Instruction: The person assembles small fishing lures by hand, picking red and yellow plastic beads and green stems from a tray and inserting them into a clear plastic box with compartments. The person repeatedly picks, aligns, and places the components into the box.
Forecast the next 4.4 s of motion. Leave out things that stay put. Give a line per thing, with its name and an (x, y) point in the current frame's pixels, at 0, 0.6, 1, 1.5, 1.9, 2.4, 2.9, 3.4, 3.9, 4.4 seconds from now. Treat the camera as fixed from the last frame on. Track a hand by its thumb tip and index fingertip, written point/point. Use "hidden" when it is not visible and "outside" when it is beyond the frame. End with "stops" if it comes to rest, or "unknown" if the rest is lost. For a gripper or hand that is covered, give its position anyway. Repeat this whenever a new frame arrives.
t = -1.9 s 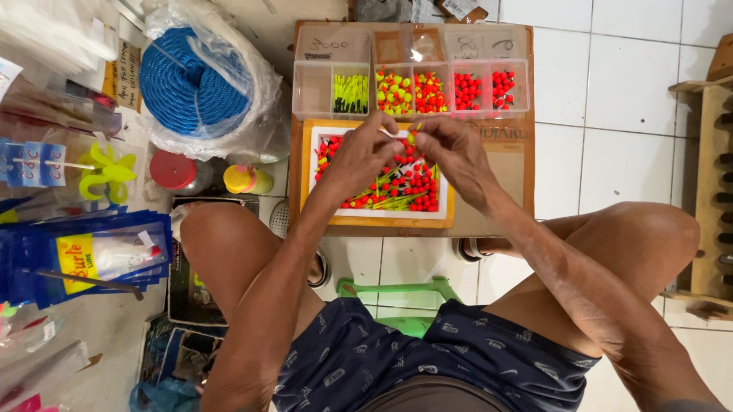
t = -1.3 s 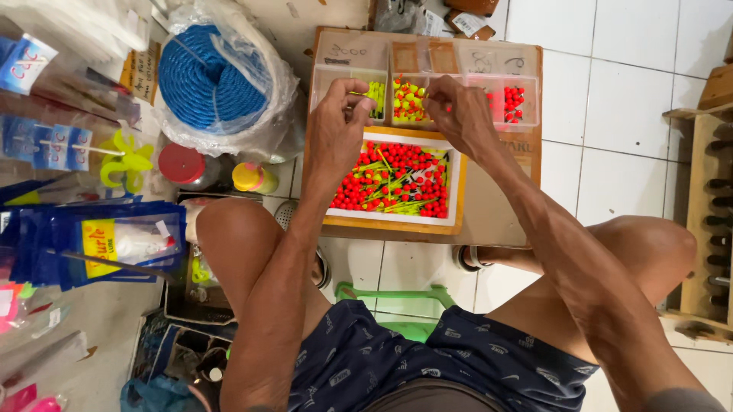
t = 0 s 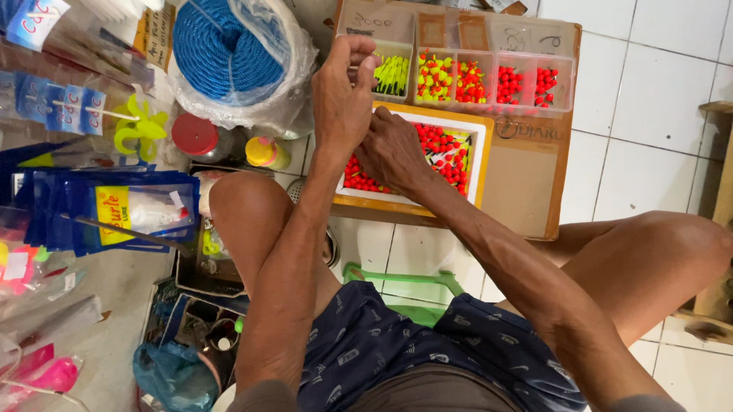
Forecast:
red and yellow lure bead: hidden hidden (411, 119) (435, 113) (491, 78) hidden hidden hidden hidden hidden
left hand: (368, 60)/(373, 50) (339, 118)/(347, 109) (346, 141)/(348, 138) (345, 139)/(349, 135) (340, 141)/(347, 141) (334, 144)/(345, 145) (347, 136)/(350, 134) (346, 136)/(349, 131) (347, 156)/(350, 153) (344, 159)/(350, 156)
right hand: (358, 136)/(365, 143) (383, 123)/(377, 120) (417, 105)/(404, 102) (444, 101)/(425, 95) (495, 72)/(485, 65) (514, 67)/(500, 59) (399, 160)/(392, 153) (391, 164)/(388, 166) (407, 162)/(406, 160) (419, 160)/(423, 160)

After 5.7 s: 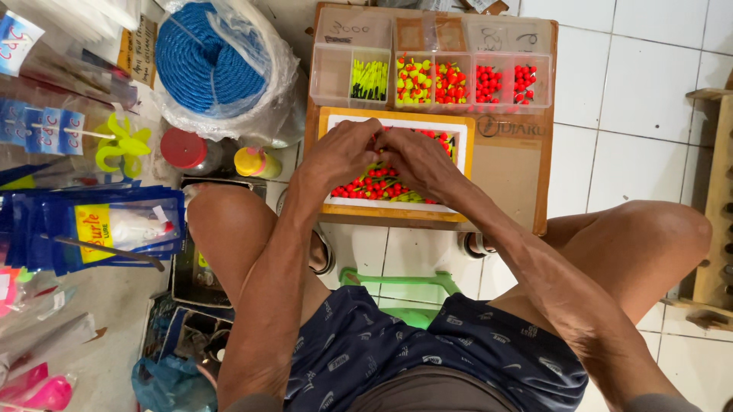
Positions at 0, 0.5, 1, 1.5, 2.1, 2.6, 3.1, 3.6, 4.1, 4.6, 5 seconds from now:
red and yellow lure bead: hidden (389, 142) (391, 125) (399, 129) stops
left hand: (370, 154)/(374, 148) (387, 150)/(390, 141) (388, 129)/(395, 120) (394, 132)/(401, 126) stops
right hand: (379, 154)/(380, 154) (393, 148)/(385, 141) (412, 131)/(402, 114) (407, 135)/(404, 136) (410, 128)/(411, 126) stops

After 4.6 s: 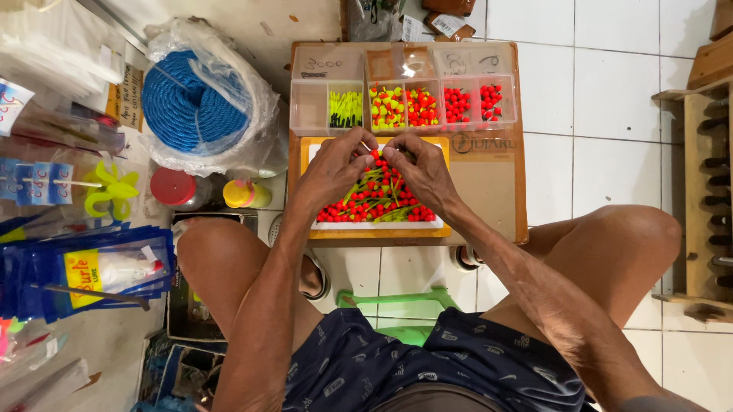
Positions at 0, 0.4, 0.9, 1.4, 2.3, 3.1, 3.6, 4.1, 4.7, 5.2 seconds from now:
left hand: (370, 159)/(377, 151) (371, 158)/(377, 150) (372, 159)/(378, 151) (378, 155)/(382, 143) (379, 152)/(383, 141) (379, 151)/(381, 148) (377, 145)/(385, 138) (375, 144)/(382, 141) (382, 146)/(387, 146) (373, 143)/(383, 133)
right hand: (384, 152)/(385, 155) (385, 153)/(385, 155) (386, 151)/(386, 152) (391, 148)/(389, 148) (391, 147)/(392, 148) (394, 150)/(395, 159) (396, 149)/(392, 151) (440, 117)/(387, 142) (387, 158)/(389, 160) (433, 118)/(431, 115)

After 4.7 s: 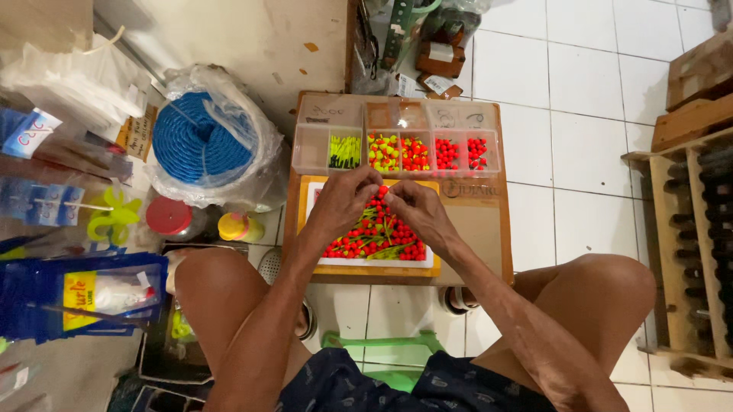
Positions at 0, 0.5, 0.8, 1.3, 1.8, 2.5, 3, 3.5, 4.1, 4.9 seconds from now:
left hand: (379, 186)/(384, 187) (371, 183)/(380, 175) (363, 172)/(373, 163) (312, 162)/(322, 142) (397, 132)/(441, 95) (405, 228)/(410, 215) (407, 208)/(399, 227) (347, 145)/(347, 137) (344, 136)/(341, 116) (416, 215)/(415, 207)
right hand: (383, 197)/(385, 200) (426, 164)/(424, 161) (425, 170)/(423, 165) (441, 167)/(438, 160) (433, 167)/(429, 160) (405, 200)/(388, 187) (406, 201)/(388, 190) (484, 186)/(475, 169) (459, 187)/(451, 172) (425, 208)/(418, 200)

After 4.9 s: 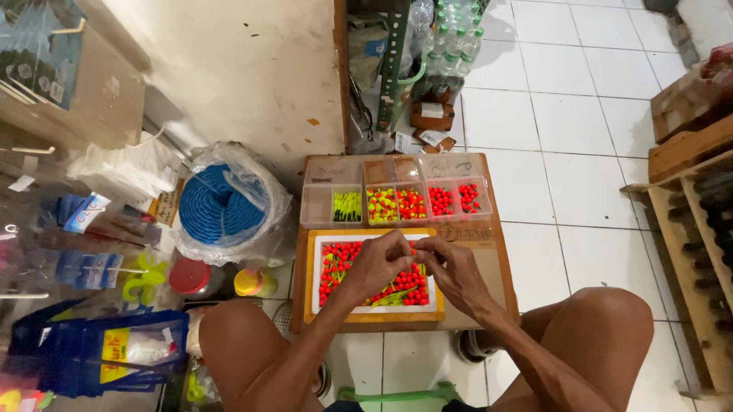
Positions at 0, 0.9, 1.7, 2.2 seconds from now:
left hand: (412, 262)/(410, 254) (364, 215)/(367, 211) (345, 213)/(346, 205) (354, 215)/(361, 204)
right hand: (418, 255)/(411, 248) (438, 215)/(436, 205) (436, 218)/(432, 210) (420, 231)/(413, 226)

